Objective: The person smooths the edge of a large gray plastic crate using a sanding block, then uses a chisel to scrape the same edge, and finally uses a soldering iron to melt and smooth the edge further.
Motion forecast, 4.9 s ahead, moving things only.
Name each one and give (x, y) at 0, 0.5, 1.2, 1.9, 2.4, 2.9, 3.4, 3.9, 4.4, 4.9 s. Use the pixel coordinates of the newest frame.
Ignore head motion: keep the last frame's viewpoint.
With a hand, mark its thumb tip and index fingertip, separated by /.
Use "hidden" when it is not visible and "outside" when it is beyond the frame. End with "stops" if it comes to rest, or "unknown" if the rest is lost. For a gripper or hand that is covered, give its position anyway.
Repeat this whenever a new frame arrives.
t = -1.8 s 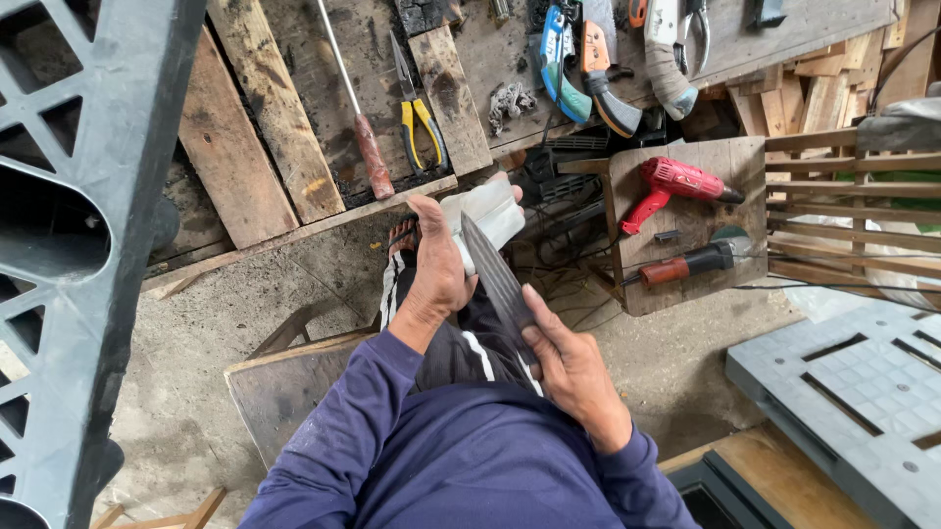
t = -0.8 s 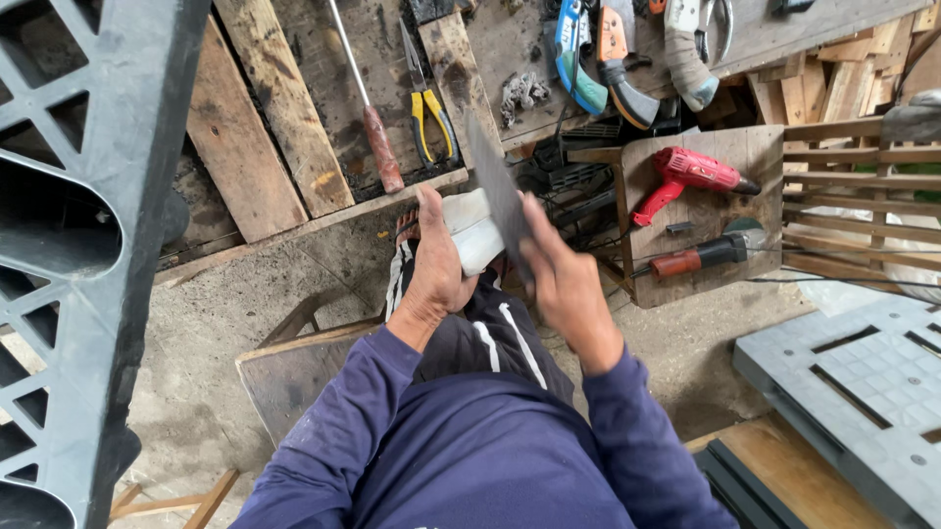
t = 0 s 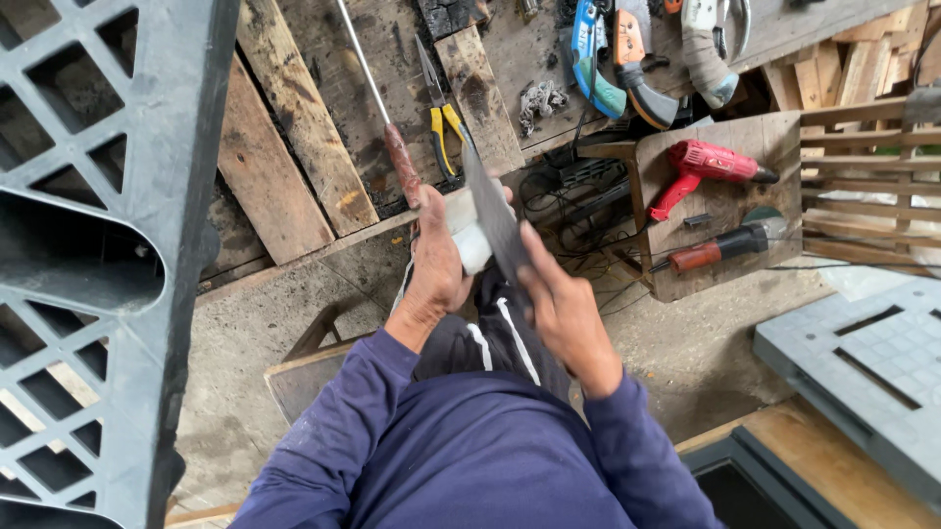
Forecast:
red-handled knife: (513, 257) (502, 298) (508, 309) (518, 294) (517, 281) (516, 295) (523, 296) (551, 237) (617, 211) (681, 328)
white sharpening stone: (469, 231) (470, 201) (476, 182) (489, 192) (487, 191) (498, 187) (494, 194) (509, 225) (544, 271) (639, 268)
left hand: (421, 191)/(488, 178) (393, 166)/(484, 160) (420, 138)/(498, 149) (450, 154)/(511, 150) (456, 161)/(514, 144) (465, 163)/(516, 144) (461, 158)/(520, 146) (470, 173)/(543, 183) (519, 218)/(570, 251) (654, 258)/(649, 262)
right hand: (524, 272)/(524, 221) (513, 311)/(512, 258) (513, 331)/(522, 284) (526, 312)/(538, 263) (522, 314)/(537, 267) (529, 313)/(541, 266) (531, 314)/(544, 265) (554, 266)/(576, 217) (614, 226)/(656, 180) (688, 334)/(667, 318)

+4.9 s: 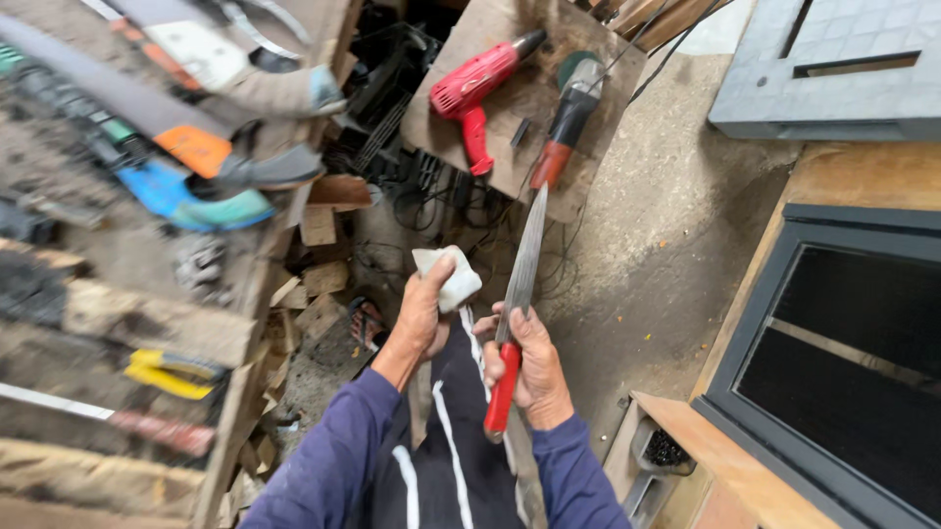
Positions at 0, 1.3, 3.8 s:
red-handled knife: (516, 309) (502, 310) outside
white sharpening stone: (448, 276) (494, 130) (494, 130)
left hand: (447, 258)/(458, 254) (499, 267)/(495, 270) unknown
right hand: (524, 313)/(499, 310) (515, 284)/(486, 289) outside

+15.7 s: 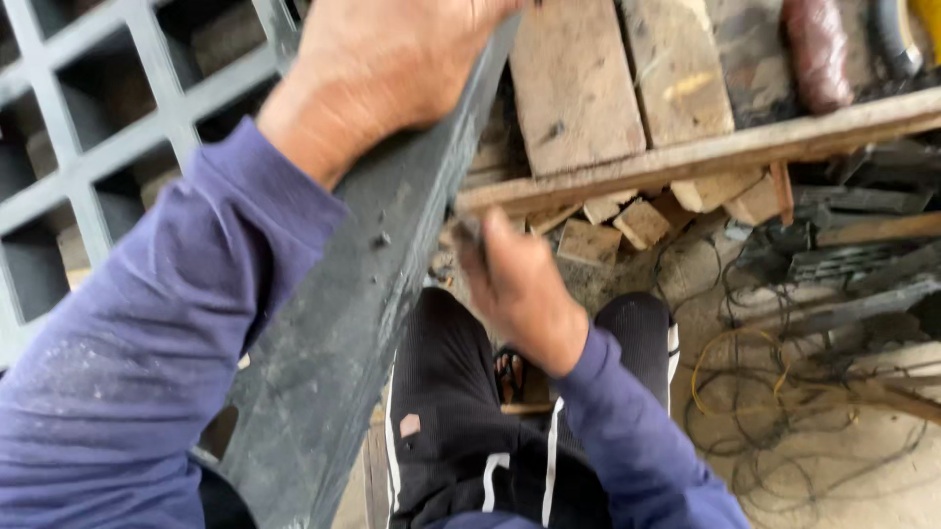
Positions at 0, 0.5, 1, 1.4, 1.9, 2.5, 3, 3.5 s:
red-handled knife: (470, 244) (447, 317) (502, 274) (460, 323) (487, 281) (473, 356) (538, 176) (509, 262)
large gray plastic lattice crate: hidden (190, 184) (155, 217) (158, 251) (177, 237) (167, 233) (142, 243) (128, 241)
right hand: (446, 231)/(465, 228) (450, 291)/(460, 285) (481, 289)/(483, 281) (459, 316)/(468, 308) (477, 318)/(474, 290) (501, 354)/(494, 328) (587, 216)/(624, 209) (542, 286)/(553, 289)

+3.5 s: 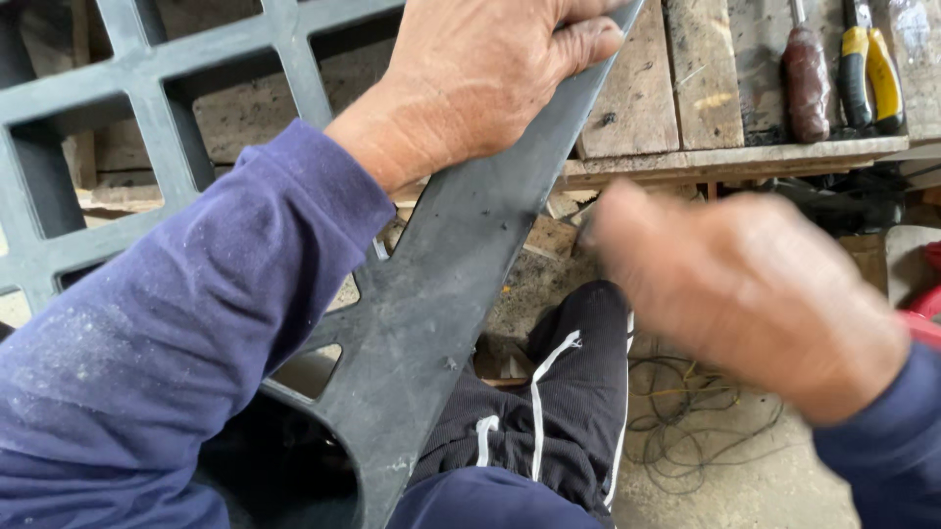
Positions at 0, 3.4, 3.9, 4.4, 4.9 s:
red-handled knife: (591, 229) (520, 267) (481, 326) (566, 321) (555, 192)
large gray plastic lattice crate: (221, 162) hidden (387, 118) (366, 109) (391, 128)
right hand: (621, 253)/(632, 257) (510, 272)/(524, 256) (484, 333)/(501, 308) (579, 293)/(558, 299) (545, 214)/(571, 192)

